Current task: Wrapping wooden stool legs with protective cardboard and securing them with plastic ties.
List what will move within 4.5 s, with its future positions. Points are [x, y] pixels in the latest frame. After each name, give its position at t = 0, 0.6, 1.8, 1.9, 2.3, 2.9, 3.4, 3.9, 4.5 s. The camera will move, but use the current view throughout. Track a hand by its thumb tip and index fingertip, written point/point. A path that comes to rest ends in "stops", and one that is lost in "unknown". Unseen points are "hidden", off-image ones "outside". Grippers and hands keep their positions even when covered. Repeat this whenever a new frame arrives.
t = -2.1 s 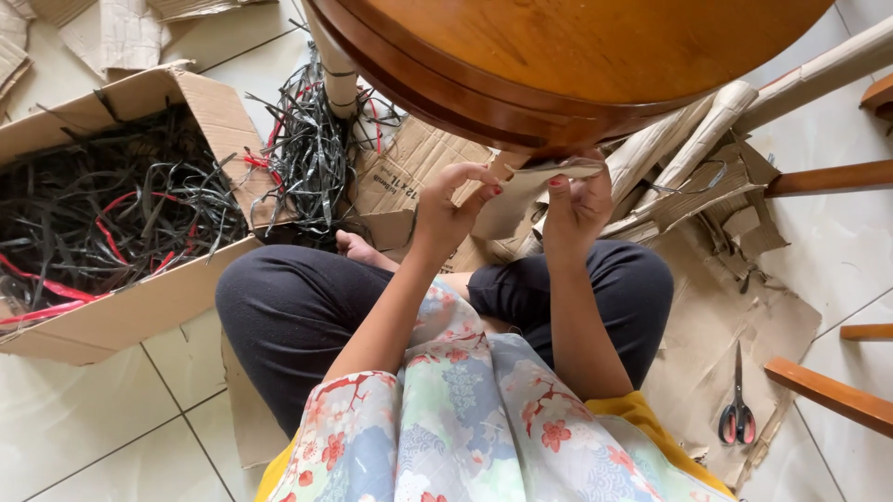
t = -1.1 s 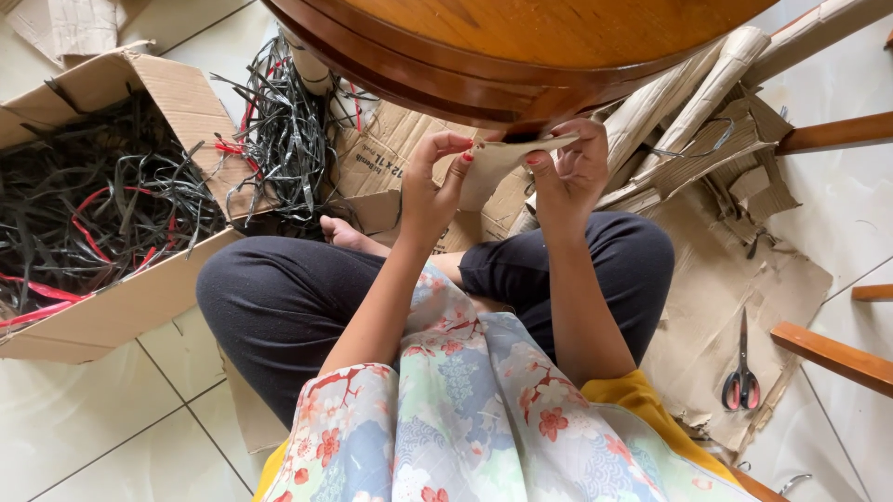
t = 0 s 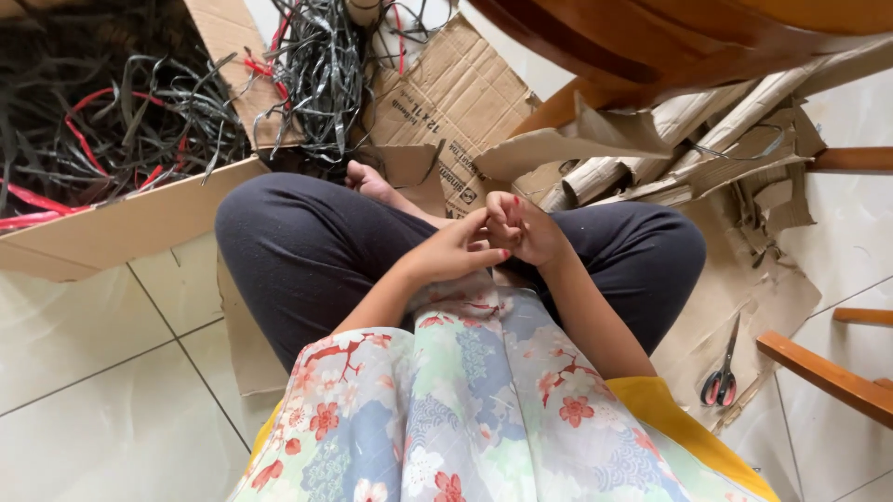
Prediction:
long brown cardboard strip: [572, 141] [572, 141] [572, 141] [572, 141] [617, 149] [601, 139] [587, 132] [587, 139] [594, 130]
black plastic tie: hidden [446, 205] [545, 253] [565, 249] [681, 216] hidden hidden hidden [512, 125]
left hand: [507, 257]/[508, 214] [454, 207]/[454, 197] [537, 254]/[526, 277] [546, 237]/[536, 258] [619, 166]/[621, 135] [606, 128]/[590, 117] [590, 124]/[581, 91] stops
right hand: [517, 194]/[504, 216] [430, 185]/[427, 185] [561, 249]/[555, 245] [595, 253]/[592, 255] [721, 218]/[721, 213] [672, 133]/[677, 123] [644, 119]/[641, 103] [638, 115]/[639, 113] [645, 98]/[666, 86]

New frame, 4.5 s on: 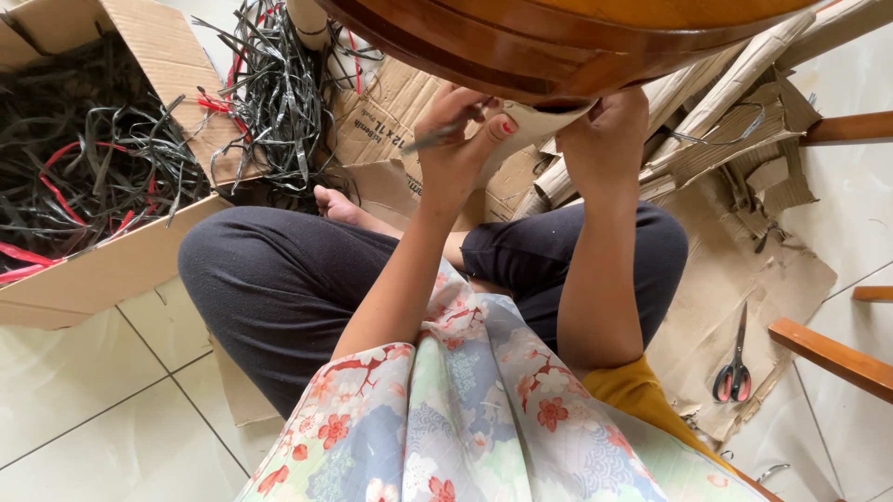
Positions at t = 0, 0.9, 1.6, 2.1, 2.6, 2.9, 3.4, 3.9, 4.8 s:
long brown cardboard strip: [527, 128] [515, 134] [523, 121] [546, 119] [541, 120] stops
black plastic tie: [440, 135] [446, 137] [470, 113] [502, 174] [574, 133] [566, 161] [557, 150] [536, 154] [539, 156]
left hand: [517, 126]/[505, 95] [499, 122]/[487, 116] [421, 161]/[448, 133] [491, 179]/[503, 183] [543, 166]/[557, 181] [540, 149]/[576, 144] [553, 146]/[558, 141] [525, 139]/[536, 141] [512, 150]/[521, 172]
right hand: [570, 90]/[590, 75] [532, 128]/[608, 99] [503, 105]/[604, 75] [514, 100]/[597, 85] [588, 148]/[597, 131] [563, 177]/[583, 168] [578, 159]/[639, 126] [539, 154]/[532, 156] [539, 166]/[584, 138]

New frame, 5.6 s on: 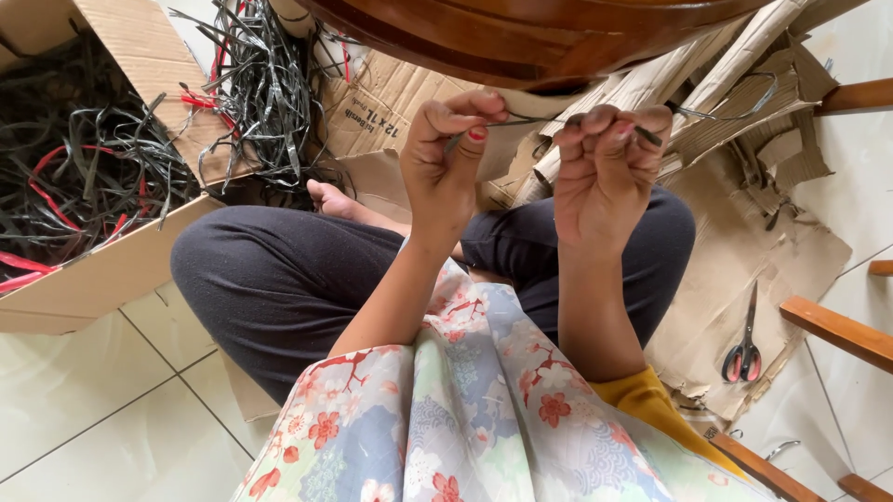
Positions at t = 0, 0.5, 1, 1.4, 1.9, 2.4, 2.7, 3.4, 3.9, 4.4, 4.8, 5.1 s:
black plastic tie: [541, 121] [543, 121] [545, 117] [560, 121] [541, 132] [563, 147] [558, 145] [583, 148] [557, 129] [565, 128] [565, 123] [571, 127]
left hand: [488, 133]/[475, 131] [490, 133]/[467, 138] [539, 177]/[530, 178] [563, 183]/[575, 181] [525, 144]/[548, 128] [553, 145]/[569, 140] [537, 147]/[562, 137] [557, 134]/[576, 130] [557, 135]/[565, 137] [556, 138]/[569, 121] [540, 138]/[562, 131] [548, 144]/[563, 132]
right hand: [619, 133]/[636, 119] [602, 111]/[581, 127] [558, 105]/[565, 107] [607, 162]/[564, 109] [555, 110]/[569, 112] [557, 117]/[572, 114] [555, 110]/[566, 115] [595, 146]/[587, 160] [575, 131]/[567, 140] [577, 128]/[558, 130] [575, 135]/[559, 137] [566, 143]/[554, 143]

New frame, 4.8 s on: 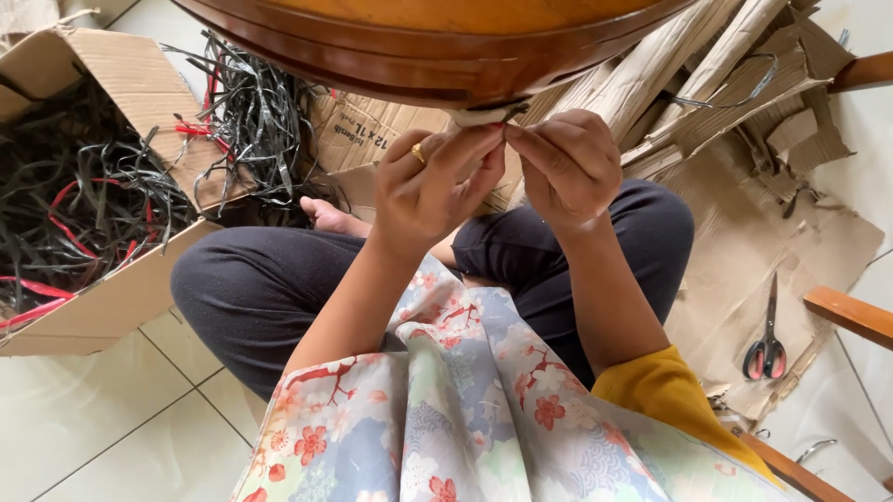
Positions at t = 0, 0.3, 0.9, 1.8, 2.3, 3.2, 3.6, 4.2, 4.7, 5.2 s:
black plastic tie: [508, 117] [515, 120] [509, 123] [507, 127] [502, 124] [496, 135] stops
black plastic tie: hidden hidden hidden hidden hidden hidden [287, 198] [410, 175] [577, 117] [436, 106]
left hand: [482, 134]/[495, 126] [488, 139]/[496, 127] [473, 138]/[488, 124] [497, 151]/[442, 115] [470, 157]/[415, 163] [410, 254]/[395, 244] [426, 269]/[411, 269] [419, 254]/[401, 246] [401, 227]/[396, 209] [432, 134]/[424, 71]
right hand: [521, 128]/[503, 131] [514, 136]/[499, 138] [516, 127]/[496, 136] [510, 138]/[510, 144] [538, 112]/[526, 132] [378, 221]/[373, 212] [287, 197]/[306, 193] [447, 223]/[443, 219] [600, 131]/[602, 113] [535, 97]/[526, 103]

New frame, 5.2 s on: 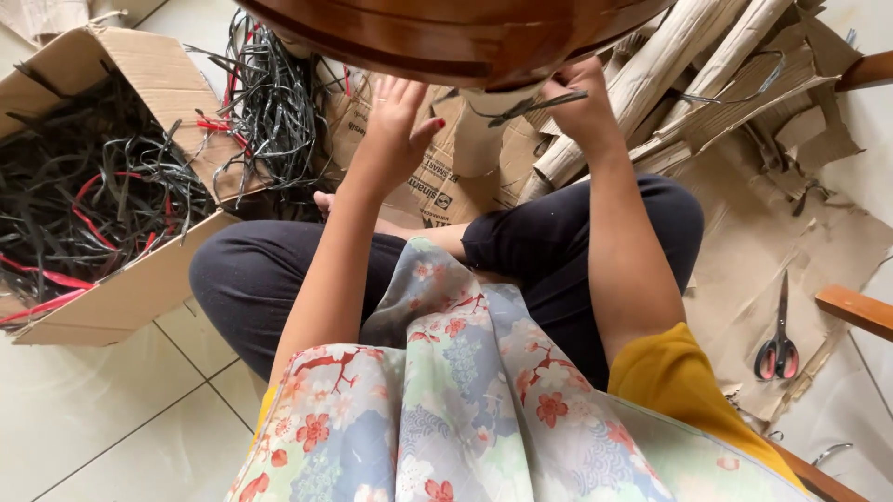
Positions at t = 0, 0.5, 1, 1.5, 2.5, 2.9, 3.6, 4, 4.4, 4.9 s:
black plastic tie: [446, 96] [445, 117] [482, 155] [483, 169] [485, 172] [487, 165] [484, 168] [489, 164] [473, 169] [470, 170]
left hand: [442, 123]/[436, 61] [429, 115]/[437, 114] [479, 186]/[471, 174] [496, 173]/[492, 161] [489, 205]/[496, 167] [478, 173]/[491, 169] [477, 178]/[476, 170] [491, 179]/[484, 168] [424, 155]/[443, 160] [419, 130]/[437, 140]
right hand: [544, 87]/[534, 93] [529, 108]/[540, 125] [508, 173]/[505, 170] [483, 218]/[482, 223] [489, 186]/[491, 174] [499, 174]/[499, 165] [506, 165]/[507, 152] [497, 187]/[498, 189] [503, 178]/[505, 170] [469, 211]/[473, 212]

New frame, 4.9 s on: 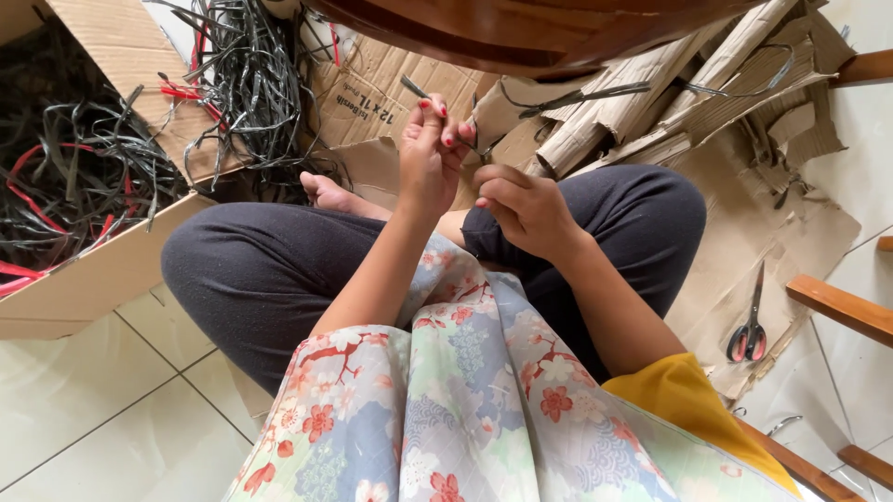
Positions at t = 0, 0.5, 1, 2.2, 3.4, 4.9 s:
black plastic tie: [477, 151] [477, 121] [476, 116] [474, 135] [467, 130] [465, 126]
left hand: [420, 101]/[440, 114] [390, 72]/[401, 85] [470, 128]/[452, 116] [475, 145]/[469, 132] [456, 132]/[456, 135] [455, 140]/[459, 127]
right hand: [477, 197]/[480, 198] [503, 142]/[514, 144] [493, 129]/[499, 131] [433, 200]/[439, 197] [469, 145]/[470, 146] [475, 148]/[494, 130]

